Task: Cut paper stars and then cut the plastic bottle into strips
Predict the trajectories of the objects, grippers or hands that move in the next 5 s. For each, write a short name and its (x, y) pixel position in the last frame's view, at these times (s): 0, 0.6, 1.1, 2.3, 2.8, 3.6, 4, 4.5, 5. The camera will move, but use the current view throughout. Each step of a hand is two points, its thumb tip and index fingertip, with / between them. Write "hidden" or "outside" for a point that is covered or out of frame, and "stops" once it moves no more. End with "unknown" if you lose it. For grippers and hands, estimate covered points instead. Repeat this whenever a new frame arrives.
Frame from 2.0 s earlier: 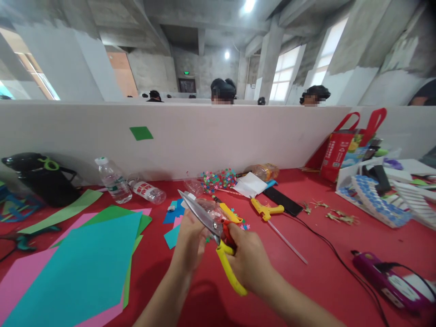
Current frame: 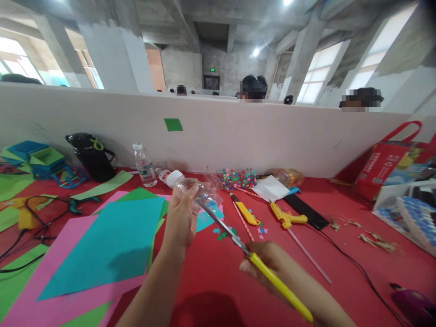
yellow-handled scissors: (249, 254) (248, 257) (250, 258) (251, 254) (250, 254) (253, 246) (274, 221) (256, 230) (259, 226)
cut clear plastic bottle top with white cap: (193, 190) (197, 192) (207, 195) (209, 195) (209, 195) (197, 192) (230, 207) (235, 209) (229, 207)
left hand: (199, 183)/(197, 182) (206, 187)/(201, 183) (211, 190)/(211, 187) (219, 192)/(214, 190) (217, 192)/(213, 191) (206, 187)/(201, 185) (239, 211)/(233, 194) (241, 212)/(237, 193) (232, 208)/(229, 195)
right hand: (233, 264)/(254, 273) (238, 269)/(255, 278) (244, 268)/(257, 281) (239, 261)/(256, 273) (232, 261)/(257, 274) (241, 252)/(258, 268) (248, 225)/(255, 234) (251, 239)/(261, 243) (248, 230)/(263, 239)

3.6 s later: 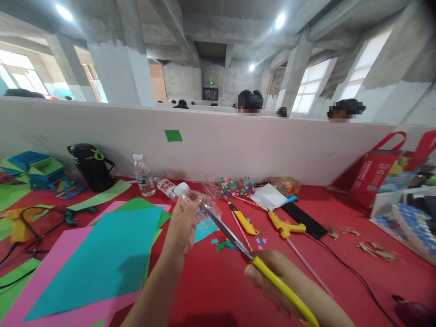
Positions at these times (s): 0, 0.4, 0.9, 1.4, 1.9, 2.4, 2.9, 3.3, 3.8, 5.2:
yellow-handled scissors: (251, 257) (271, 230) (254, 240) (256, 236) (261, 233) (259, 246) (246, 261) (246, 266) stops
cut clear plastic bottle top with white cap: (196, 202) (228, 217) (233, 218) (227, 217) (230, 213) (213, 209) (194, 202) (193, 201) (188, 200) (197, 202)
left hand: (204, 197)/(199, 195) (237, 221)/(231, 203) (239, 222)/(235, 202) (230, 218)/(227, 204) (238, 214)/(228, 202) (219, 200)/(214, 200) (199, 194)/(198, 194) (203, 196)/(199, 195) (196, 193)/(191, 190) (205, 198)/(202, 195)
right hand: (239, 263)/(256, 280) (246, 235)/(253, 244) (249, 250)/(259, 253) (246, 241)/(261, 249) (250, 237)/(263, 247) (247, 266)/(261, 264) (235, 277)/(255, 286) (235, 279)/(253, 290) (232, 280)/(252, 288) (231, 283)/(251, 291)

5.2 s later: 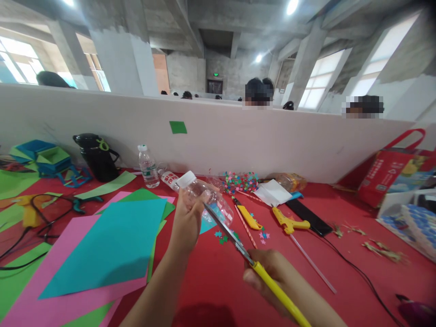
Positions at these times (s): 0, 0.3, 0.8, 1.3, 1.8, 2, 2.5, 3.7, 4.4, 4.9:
yellow-handled scissors: (251, 262) (255, 261) (255, 260) (256, 259) (257, 257) (257, 257) (256, 255) (278, 224) (278, 230) (260, 239)
cut clear plastic bottle top with white cap: (204, 194) (213, 199) (212, 198) (212, 198) (212, 198) (212, 198) (211, 198) (237, 206) (239, 210) (225, 205)
left hand: (211, 190)/(208, 187) (226, 194)/(223, 198) (222, 194)/(222, 194) (222, 193)/(220, 195) (220, 198)/(216, 190) (219, 198)/(217, 191) (217, 200)/(215, 191) (235, 200)/(238, 191) (241, 212)/(240, 193) (232, 195)/(224, 195)
right hand: (238, 275)/(257, 283) (245, 267)/(259, 280) (240, 271)/(259, 281) (239, 268)/(263, 282) (251, 266)/(263, 281) (246, 267)/(264, 282) (239, 267)/(264, 282) (257, 226)/(265, 241) (260, 233)/(260, 237) (246, 246)/(258, 251)

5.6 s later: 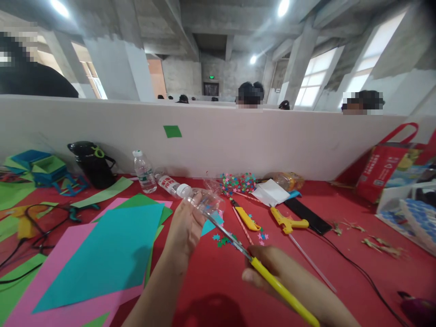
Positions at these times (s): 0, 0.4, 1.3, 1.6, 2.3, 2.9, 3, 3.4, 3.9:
right hand: (241, 272)/(256, 280) (239, 274)/(258, 283) (235, 276)/(255, 284) (236, 276)/(256, 286) (235, 275)/(251, 285) (234, 276)/(247, 287) (233, 276)/(247, 288) (231, 276)/(247, 287) (229, 273)/(250, 283)

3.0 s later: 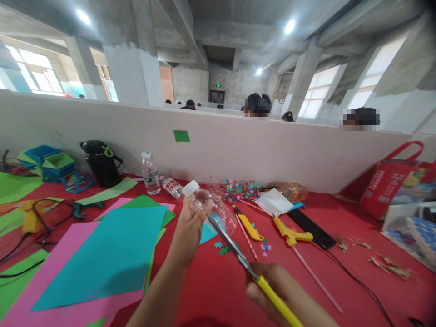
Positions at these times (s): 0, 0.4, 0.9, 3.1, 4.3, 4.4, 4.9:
yellow-handled scissors: (255, 276) (252, 274) (255, 274) (257, 263) (262, 232) (263, 233) (237, 249)
cut clear plastic bottle top with white cap: (208, 204) (209, 204) (213, 205) (217, 206) (228, 213) (229, 212) (231, 216)
left hand: (212, 199)/(209, 195) (214, 200)/(212, 196) (216, 200)/(213, 196) (219, 210)/(217, 199) (233, 212)/(230, 200) (234, 212)/(230, 200) (243, 211)/(232, 205)
right hand: (240, 285)/(253, 299) (239, 284)/(253, 298) (237, 281)/(256, 293) (243, 272)/(261, 289) (246, 233)/(252, 243) (247, 236)/(253, 246) (233, 257)/(244, 261)

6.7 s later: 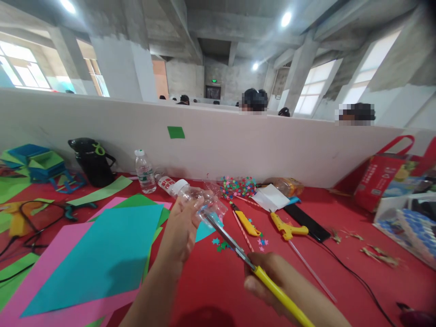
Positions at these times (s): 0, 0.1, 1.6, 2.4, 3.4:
cut clear plastic bottle top with white cap: (197, 200) (196, 200) (199, 199) (204, 201) (211, 204)
left hand: (205, 196)/(200, 186) (205, 196)/(200, 186) (208, 195)/(201, 189) (209, 199)/(207, 191) (216, 206)/(215, 199)

